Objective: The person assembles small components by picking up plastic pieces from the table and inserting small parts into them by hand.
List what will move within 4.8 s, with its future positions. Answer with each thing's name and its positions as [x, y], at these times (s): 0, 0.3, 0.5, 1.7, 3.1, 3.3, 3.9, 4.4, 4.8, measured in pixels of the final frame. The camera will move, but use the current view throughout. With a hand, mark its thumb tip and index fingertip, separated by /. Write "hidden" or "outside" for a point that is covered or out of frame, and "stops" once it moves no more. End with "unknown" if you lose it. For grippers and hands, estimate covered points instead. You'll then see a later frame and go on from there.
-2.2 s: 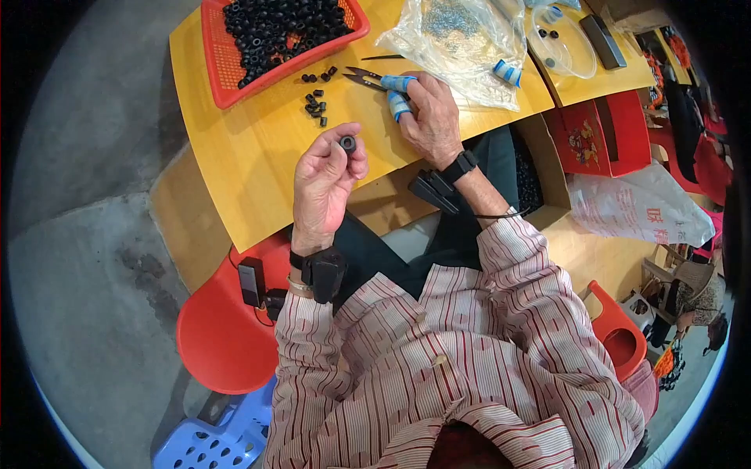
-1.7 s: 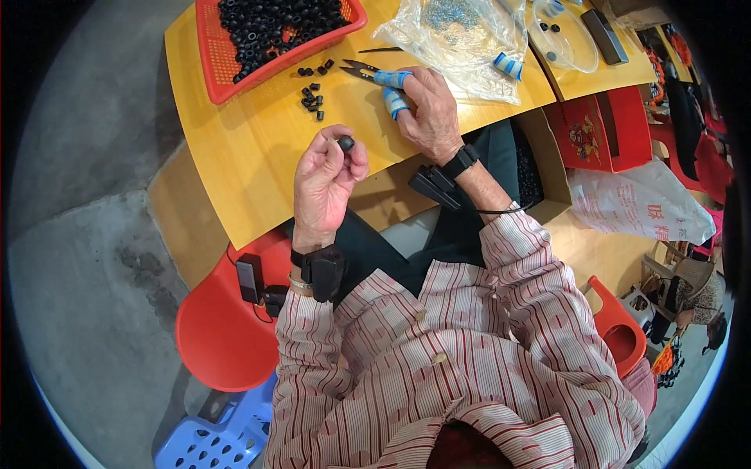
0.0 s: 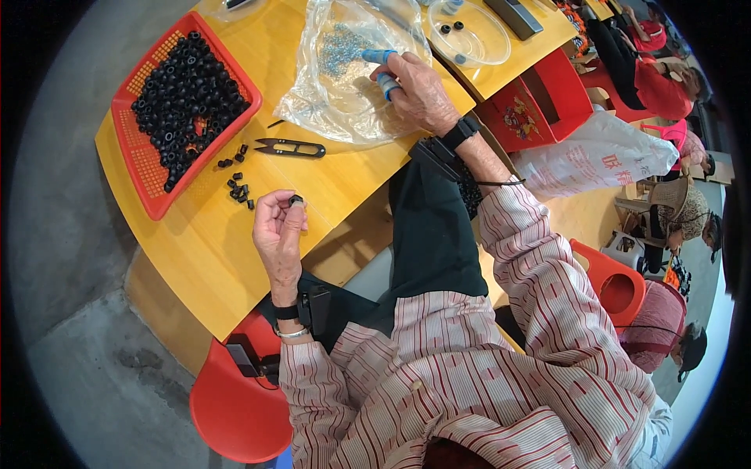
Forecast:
black plastic cord-lock barrel: [296, 200] [294, 200] [284, 205] [280, 209] [277, 207] [287, 198] [296, 210] [295, 218] [297, 221]
small metal spring: hidden hidden hidden hidden [275, 207] [286, 197] [295, 208] [297, 216] [299, 220]
left hand: [298, 204]/[291, 193] [296, 205]/[289, 194] [284, 210]/[281, 197] [267, 210]/[283, 196] [261, 209]/[268, 195] [293, 210]/[280, 197] [301, 221]/[291, 199] stops
right hand: [394, 82]/[380, 74] [400, 88]/[382, 77] [387, 96]/[373, 85] [287, 212]/[266, 179] [296, 208]/[267, 193] [297, 203]/[283, 174] [305, 210]/[291, 182] [310, 214]/[294, 191] [311, 214]/[294, 195]

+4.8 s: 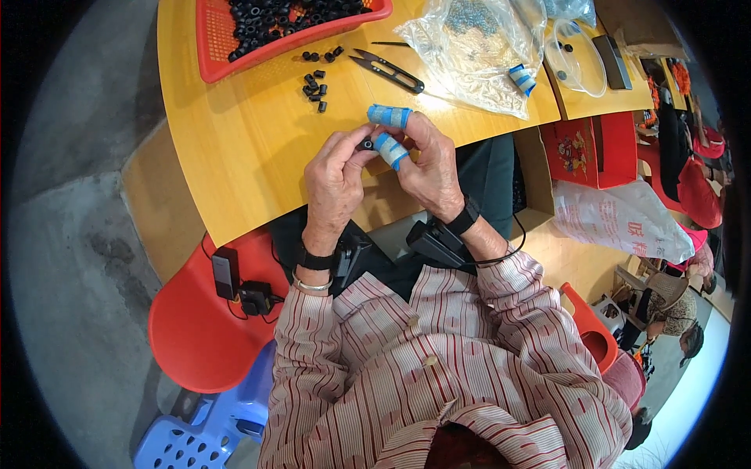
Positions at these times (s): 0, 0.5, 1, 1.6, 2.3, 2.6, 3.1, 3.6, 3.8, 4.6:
black plastic cord-lock barrel: [365, 144] [368, 152] [306, 126] [314, 116] [333, 125] [337, 137] [344, 162] [354, 193] [363, 199] [396, 214]
small metal spring: [367, 144] [370, 152] [307, 124] [320, 124] [334, 126] [338, 138] [345, 162] [354, 193] [363, 199] [396, 213]
left hand: [367, 151]/[371, 124] [365, 156]/[364, 141] [312, 128]/[303, 116] [321, 120]/[314, 108] [339, 129]/[330, 114] [347, 145]/[342, 134] [353, 192]/[346, 174] [362, 203]/[354, 182] [373, 208]/[362, 187] [406, 224]/[398, 202]
right hand: [382, 143]/[377, 116] [382, 148]/[378, 122] [361, 114]/[351, 93] [340, 116]/[334, 95] [359, 137]/[357, 119] [370, 176]/[366, 151] [378, 222]/[369, 202] [388, 237]/[390, 208] [395, 231]/[402, 201] [422, 239]/[428, 227]

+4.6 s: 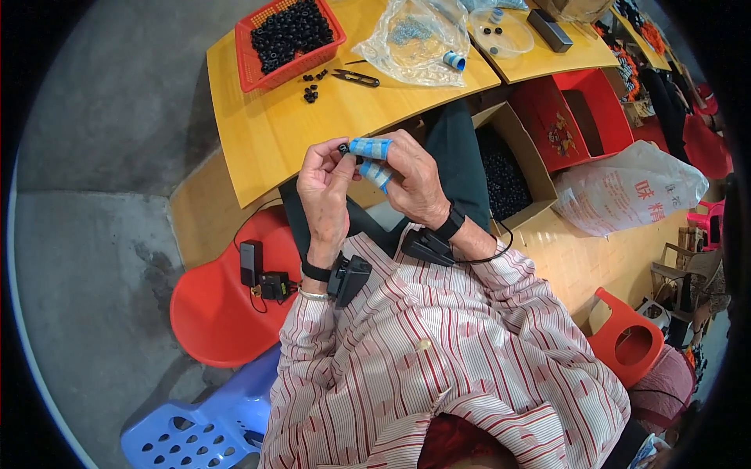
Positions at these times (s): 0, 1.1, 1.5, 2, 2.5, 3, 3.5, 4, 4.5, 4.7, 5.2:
black plastic cord-lock barrel: [344, 149] [376, 187] [380, 182] [383, 184] [370, 191] [359, 181] [369, 178] [374, 189] [382, 192] [382, 195] [385, 201]
small metal spring: [344, 148] [379, 186] [383, 181] [385, 183] [371, 191] [360, 182] [368, 185] [377, 189] [386, 191] hidden hidden
small black plastic plunger: [359, 159] [389, 185] [399, 175] hidden hidden hidden hidden [389, 191] [395, 190] [394, 193] [393, 197]
left hand: [352, 154]/[345, 141] [375, 195]/[371, 176] [379, 191]/[375, 173] [381, 192]/[377, 175] [370, 196]/[367, 182] [361, 187]/[357, 171] [368, 185]/[365, 168] [369, 199]/[368, 181] [379, 201]/[378, 183] [378, 201]/[380, 184] [382, 207]/[384, 192]
right hand: [370, 169]/[361, 148] [398, 189]/[387, 159] [408, 176]/[402, 149] [400, 187]/[394, 163] [396, 193]/[389, 170] [391, 184]/[382, 166] [406, 181]/[398, 152] [397, 198]/[389, 170] [402, 197]/[394, 173] [401, 200]/[392, 176] [402, 203]/[396, 182]

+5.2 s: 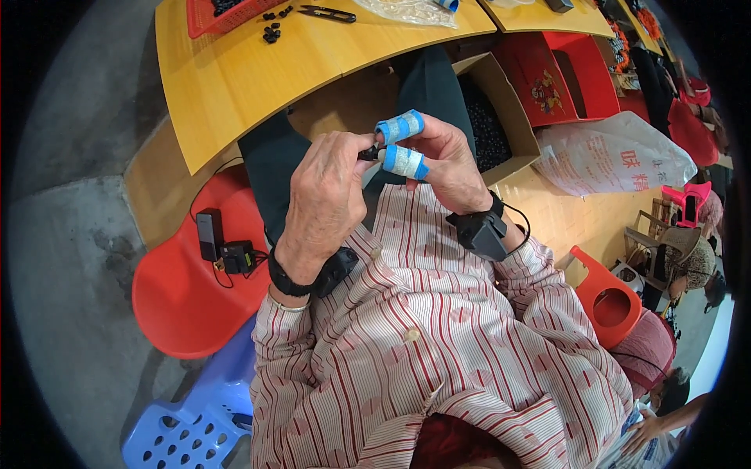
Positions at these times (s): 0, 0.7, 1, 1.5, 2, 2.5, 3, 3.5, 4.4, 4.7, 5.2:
small black plastic plunger: [378, 149] [380, 152] [377, 153] [376, 158] hidden hidden hidden hidden [376, 158] [378, 160] [384, 163]
right hand: [390, 155]/[380, 131] [398, 152]/[377, 125] [401, 151]/[373, 125] [395, 152]/[372, 128] [397, 159]/[367, 137] [397, 157]/[370, 133] [384, 158]/[367, 136] [385, 164]/[374, 144] stops

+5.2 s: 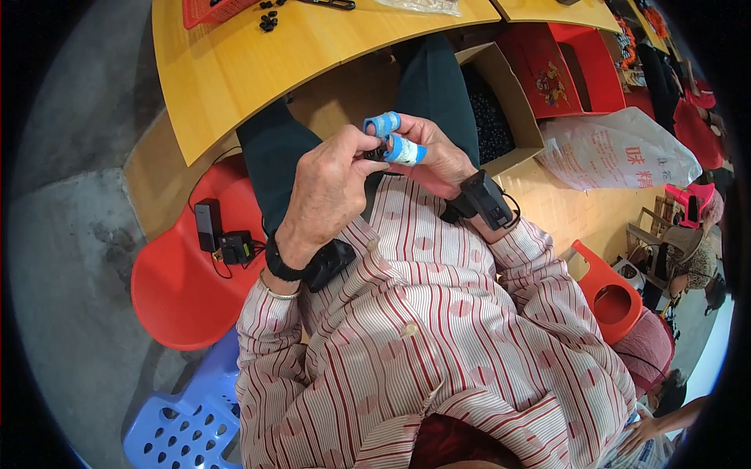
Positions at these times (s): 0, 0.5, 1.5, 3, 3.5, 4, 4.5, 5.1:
black plastic cord-lock barrel: [373, 154] [376, 158] [370, 154] [367, 151] [369, 143] [388, 138] [399, 142] [399, 142]
left hand: [370, 160]/[369, 144] [372, 165]/[375, 149] [368, 161]/[369, 146] [366, 157]/[368, 141] [371, 150]/[374, 130] [393, 150]/[394, 124] [393, 150]/[398, 127] [374, 144]/[393, 116]
right hand: [395, 144]/[372, 126] [398, 148]/[370, 133] [388, 145]/[370, 131] [399, 145]/[368, 153] [396, 133]/[370, 136] [409, 123]/[377, 129] [415, 129]/[383, 135] [411, 126]/[381, 123]

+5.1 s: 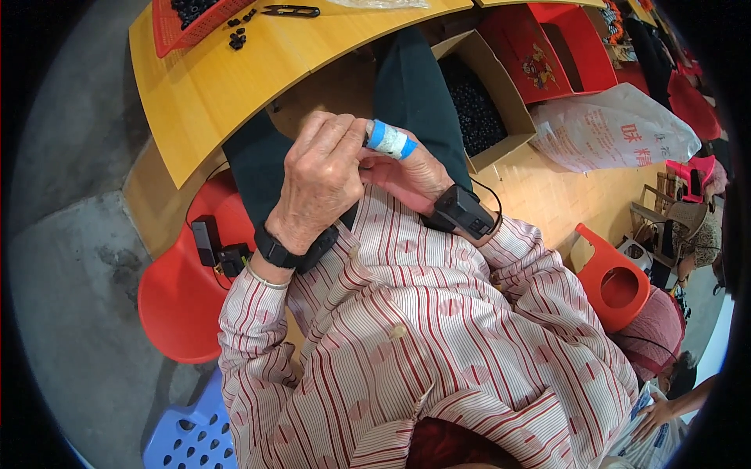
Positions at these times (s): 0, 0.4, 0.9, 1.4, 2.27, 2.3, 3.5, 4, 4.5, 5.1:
black plastic cord-lock barrel: [371, 149] [371, 149] [373, 158] [371, 153] [369, 169] [369, 169] [368, 158] [362, 164] [356, 160] [354, 158]
left hand: [347, 154]/[362, 124] [354, 163]/[368, 132] [354, 170]/[364, 143] [373, 168]/[371, 141] [372, 176]/[365, 157] [372, 177]/[366, 157] [391, 174]/[372, 146] [381, 179]/[367, 149] [376, 176]/[362, 148] [374, 174]/[360, 145]
right hand: [381, 131]/[353, 131] [386, 140]/[351, 136] [387, 156]/[350, 151] [392, 146]/[355, 146] [389, 155]/[347, 154] [388, 155]/[347, 154] [390, 139]/[350, 141] [390, 151]/[342, 150] [385, 149]/[341, 146] [382, 146]/[342, 145]

